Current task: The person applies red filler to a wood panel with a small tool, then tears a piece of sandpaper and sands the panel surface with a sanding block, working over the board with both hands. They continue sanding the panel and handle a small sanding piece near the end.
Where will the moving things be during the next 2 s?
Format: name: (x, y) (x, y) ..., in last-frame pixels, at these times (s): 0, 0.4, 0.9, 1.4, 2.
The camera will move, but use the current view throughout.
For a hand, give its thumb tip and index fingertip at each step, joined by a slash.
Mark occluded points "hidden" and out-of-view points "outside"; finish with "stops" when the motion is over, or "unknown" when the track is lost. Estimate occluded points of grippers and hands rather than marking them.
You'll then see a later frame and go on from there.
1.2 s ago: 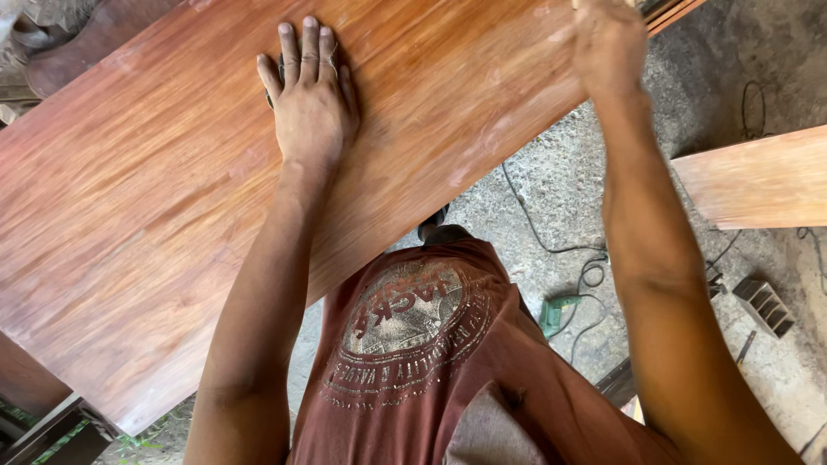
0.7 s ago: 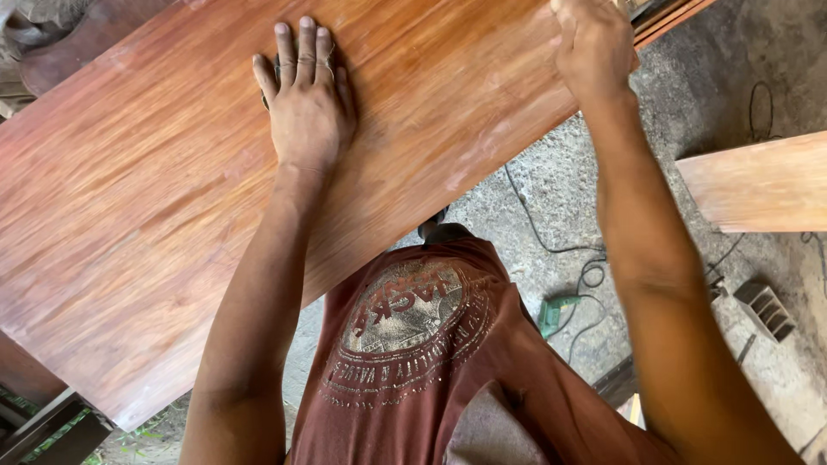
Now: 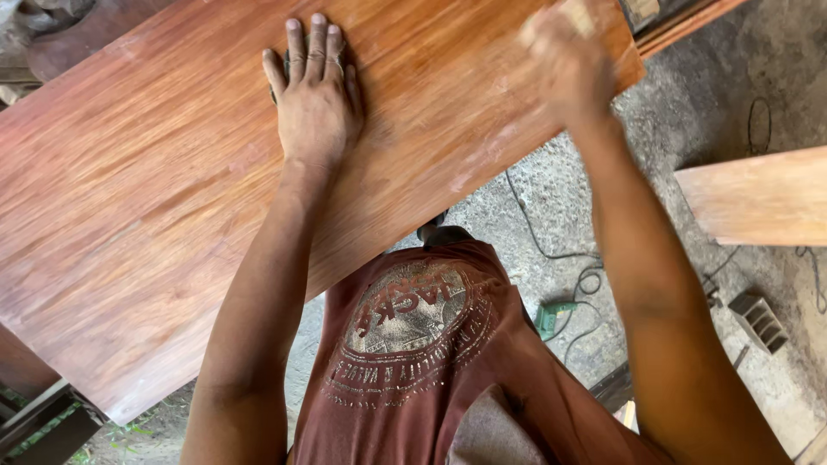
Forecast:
small folded sandpaper piece: (569, 19) (608, 13) (589, 42) (530, 70) (582, 55)
right hand: (537, 48)/(533, 34) (577, 42)/(568, 17) (579, 51)/(568, 51) (540, 69)/(536, 60) (552, 71)/(549, 54)

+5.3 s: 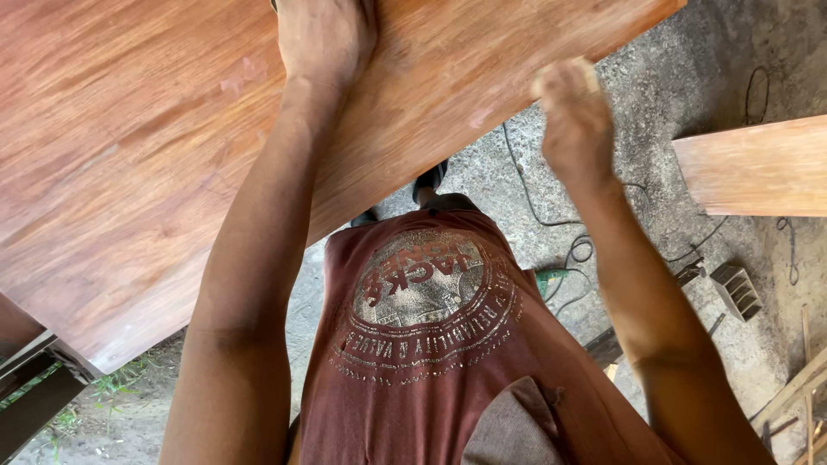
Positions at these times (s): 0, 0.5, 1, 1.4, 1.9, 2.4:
small folded sandpaper piece: (569, 78) (466, 135) (556, 80) (540, 52) (353, 112) (390, 38)
round yellow sanding pad: hidden hidden hidden outside (401, 6) outside
right hand: (534, 97)/(523, 82) (488, 146)/(480, 129) (537, 98)/(523, 83) (544, 43)/(554, 29) (444, 91)/(391, 24) outside

